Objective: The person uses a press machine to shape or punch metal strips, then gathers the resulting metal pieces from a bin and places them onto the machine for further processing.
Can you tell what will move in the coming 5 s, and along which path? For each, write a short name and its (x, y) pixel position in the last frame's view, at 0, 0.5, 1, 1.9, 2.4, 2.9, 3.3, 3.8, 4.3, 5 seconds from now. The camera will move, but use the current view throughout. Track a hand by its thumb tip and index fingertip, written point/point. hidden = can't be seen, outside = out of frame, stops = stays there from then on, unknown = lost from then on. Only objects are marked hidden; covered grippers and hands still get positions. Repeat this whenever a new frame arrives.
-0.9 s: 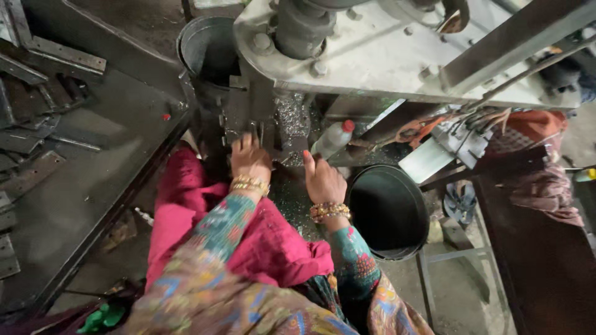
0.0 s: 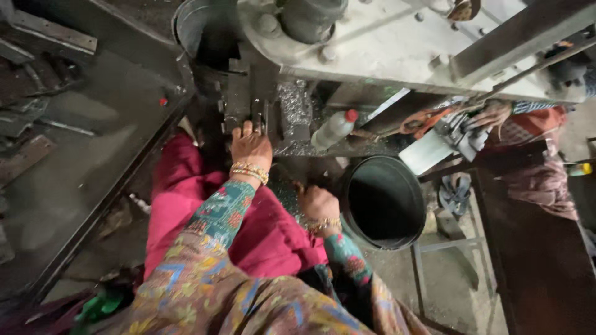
dark steel hinge: (258, 117) (254, 110) (257, 102) (269, 90) stops
brownish steel hinge: (24, 159) (24, 159) (24, 159) (24, 159) (24, 159) (35, 177) (50, 174) (26, 197) (106, 163) (160, 133)
thin metal hinge pin: (67, 128) (67, 128) (67, 128) (67, 128) (67, 128) (67, 128) (132, 132) (142, 118) stops
metal press lever handle: (292, 181) (293, 193) (295, 196) (310, 175) (306, 168) (303, 170) (304, 170) (301, 171) (300, 170) (295, 159)
left hand: (265, 140)/(262, 139) (267, 130)/(264, 129) (266, 126)/(264, 120) (127, 134)/(120, 128) (105, 170)/(100, 154) (94, 181)/(71, 168) (126, 144)/(122, 139) (64, 210)/(54, 186) (104, 178)/(78, 152) (141, 141)/(140, 123)
right hand: (298, 187)/(311, 195) (301, 200)/(309, 207) (298, 195)/(311, 207) (321, 156)/(327, 152) (314, 143)/(323, 143) (313, 145)/(324, 147) (312, 147)/(324, 145) (310, 146)/(321, 147) (308, 149)/(320, 148) (300, 146)/(314, 155)

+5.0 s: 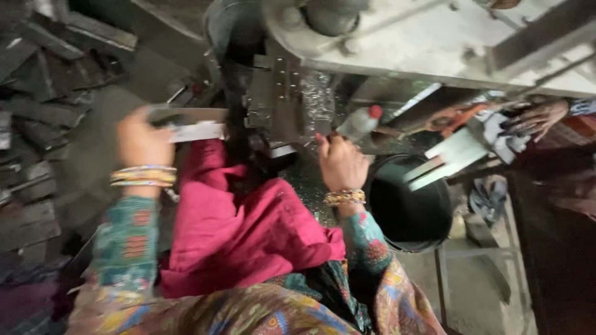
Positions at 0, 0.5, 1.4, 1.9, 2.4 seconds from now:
brownish steel hinge: (186, 124) (284, 117) (278, 111) (279, 98) (273, 91)
metal press lever handle: (315, 151) (320, 149) (314, 186) stops
left hand: (169, 130)/(168, 114) (290, 143)/(290, 134) (289, 127)/(285, 123) (286, 122)/(283, 118) (287, 105)/(286, 91)
right hand: (321, 138)/(335, 148) (325, 141)/(338, 160) (316, 195)/(329, 195) (316, 190)/(326, 202) (319, 186)/(325, 204)

